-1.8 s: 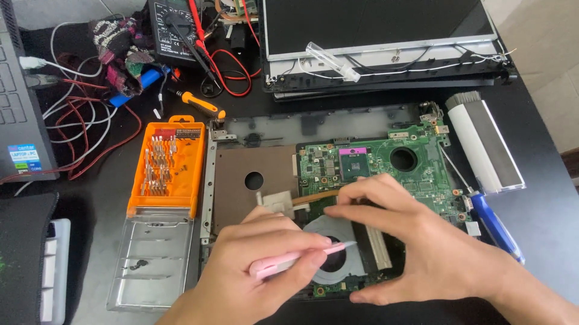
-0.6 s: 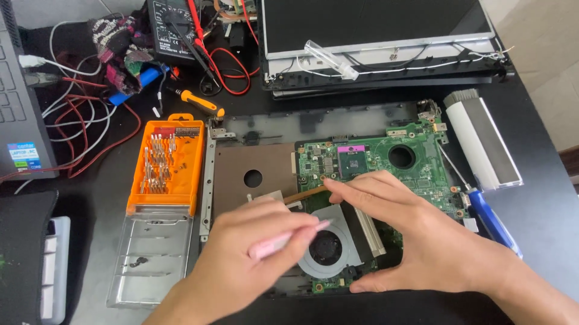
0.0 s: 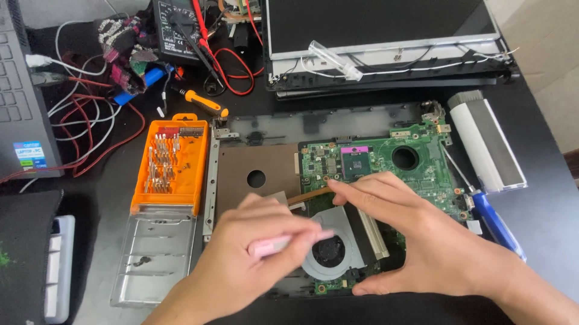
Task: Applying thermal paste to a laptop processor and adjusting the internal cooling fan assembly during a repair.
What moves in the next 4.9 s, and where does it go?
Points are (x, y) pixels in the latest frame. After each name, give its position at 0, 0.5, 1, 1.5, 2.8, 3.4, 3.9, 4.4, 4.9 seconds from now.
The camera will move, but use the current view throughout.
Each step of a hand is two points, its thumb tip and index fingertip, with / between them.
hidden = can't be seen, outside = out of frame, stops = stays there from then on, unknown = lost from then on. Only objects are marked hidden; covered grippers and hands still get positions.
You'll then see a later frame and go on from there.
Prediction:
pink pen-shaped brush: (284, 243) (288, 248) (302, 238) (303, 245) (306, 245) (307, 267) (303, 245) (298, 227) (312, 235)
left hand: (318, 238)/(331, 237) (320, 248)/(334, 244) (329, 237)/(335, 227) (330, 241)/(338, 233) (330, 240)/(337, 232) (335, 261)/(341, 269) (327, 238)/(336, 239) (323, 219)/(330, 217) (336, 229)/(344, 233)
right hand: (354, 295)/(330, 181) (354, 295)/(332, 180) (354, 295)/(337, 175) (356, 290)/(345, 163) (355, 290)/(344, 166) (355, 292)/(342, 170) (354, 291)/(340, 169) (354, 292)/(340, 170) (355, 290)/(343, 163)

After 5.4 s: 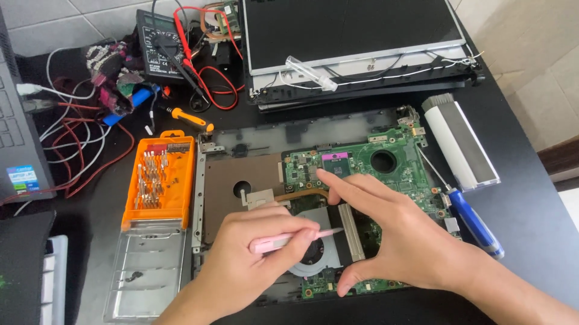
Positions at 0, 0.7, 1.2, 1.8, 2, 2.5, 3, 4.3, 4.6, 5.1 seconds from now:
pink pen-shaped brush: (289, 240) (289, 234) (296, 245) (297, 235) (298, 238) (299, 242) (295, 250) (275, 251) (273, 248) (239, 244)
left hand: (311, 234)/(320, 235) (311, 226)/(321, 219) (325, 241)/(341, 231) (320, 230)/(330, 219) (321, 233)/(333, 226) (324, 238)/(336, 232) (318, 247)/(326, 250) (304, 252)/(317, 251) (298, 245)/(312, 248) (260, 242)/(270, 249)

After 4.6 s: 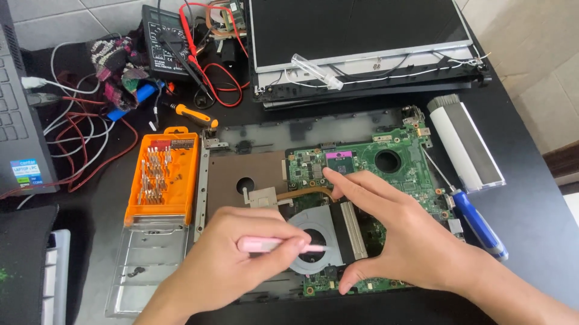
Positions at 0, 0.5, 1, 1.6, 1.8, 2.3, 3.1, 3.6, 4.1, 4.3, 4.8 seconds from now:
pink pen-shaped brush: (279, 246) (244, 241) (238, 250) (223, 224) (227, 231) (200, 200) (208, 201) (249, 222) (268, 222) (265, 225) (268, 227)
cooling fan and heatsink assembly: (309, 229) (309, 229) (306, 227) (306, 227) (306, 227) (322, 234) (345, 229) (364, 247) (359, 249) stops
left hand: (304, 243)/(317, 247) (265, 240)/(275, 247) (263, 252)/(269, 258) (248, 221)/(257, 229) (257, 234)/(271, 242) (209, 193)/(233, 189) (223, 198)/(242, 194) (273, 219)/(285, 215) (287, 221)/(287, 224) (281, 225)/(287, 223) (287, 223)/(299, 220)
right hand: (339, 287)/(327, 168) (338, 287)/(325, 169) (336, 288)/(319, 182) (335, 288)/(317, 199) (337, 289)/(317, 200) (363, 287)/(332, 213) (390, 279)/(360, 206) (409, 288)/(375, 222) (386, 313)/(354, 199) (367, 309)/(355, 185) (366, 309)/(353, 196)

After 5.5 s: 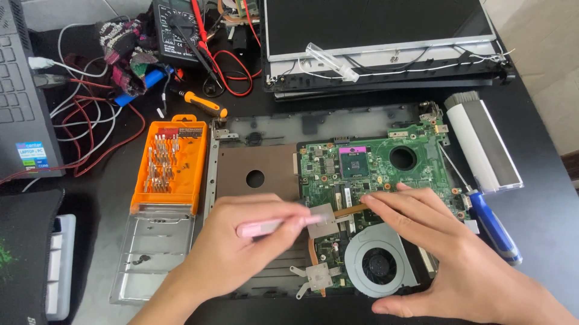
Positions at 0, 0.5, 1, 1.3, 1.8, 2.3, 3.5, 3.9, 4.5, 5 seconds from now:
pink pen-shaped brush: (279, 225) (268, 218) (266, 217) (264, 222) (257, 223) (273, 231) (279, 229) (268, 218) (277, 230) (280, 227)
left hand: (302, 221)/(313, 218) (292, 215)/(302, 212) (286, 214)/(299, 213) (286, 219)/(300, 217) (278, 221)/(295, 219) (294, 226)/(306, 229) (302, 226)/(315, 228) (294, 217)/(307, 205) (301, 228)/(318, 220) (305, 227)/(320, 219)

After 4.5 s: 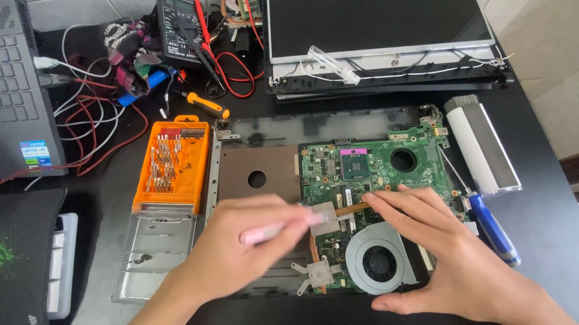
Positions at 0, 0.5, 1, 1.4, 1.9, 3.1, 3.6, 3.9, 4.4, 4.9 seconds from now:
pink pen-shaped brush: (280, 228) (283, 226) (285, 222) (284, 235) (271, 228) (265, 222) (264, 220) (263, 230) (265, 225) (272, 234)
left hand: (304, 227)/(320, 219) (308, 226)/(322, 219) (305, 220)/(319, 207) (304, 232)/(316, 232) (295, 226)/(309, 223) (289, 221)/(301, 219) (284, 216)/(293, 216) (290, 230)/(304, 232) (288, 221)/(297, 223) (295, 230)/(302, 236)

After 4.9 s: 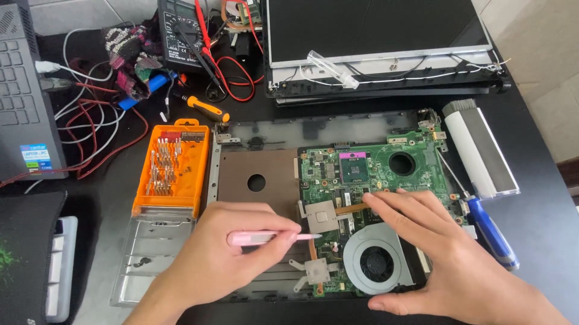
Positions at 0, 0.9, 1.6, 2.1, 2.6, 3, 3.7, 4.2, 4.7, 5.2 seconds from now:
pink pen-shaped brush: (271, 237) (274, 227) (271, 234) (278, 243) (275, 251) (274, 250) (269, 249) (267, 248) (262, 242) (261, 240)
cooling fan and heatsink assembly: (369, 246) (369, 246) (373, 246) (373, 232) stops
left hand: (294, 233)/(301, 240) (296, 229)/(307, 225) (292, 234)/(303, 235) (304, 236)/(314, 246) (304, 249)/(317, 254) (303, 250)/(317, 251) (295, 244)/(309, 251) (295, 250)/(307, 252) (289, 237)/(303, 246) (287, 234)/(298, 246)
right hand: (372, 301)/(367, 194) (371, 303)/(367, 192) (370, 299)/(358, 200) (371, 303)/(367, 192) (365, 286)/(361, 198) stops

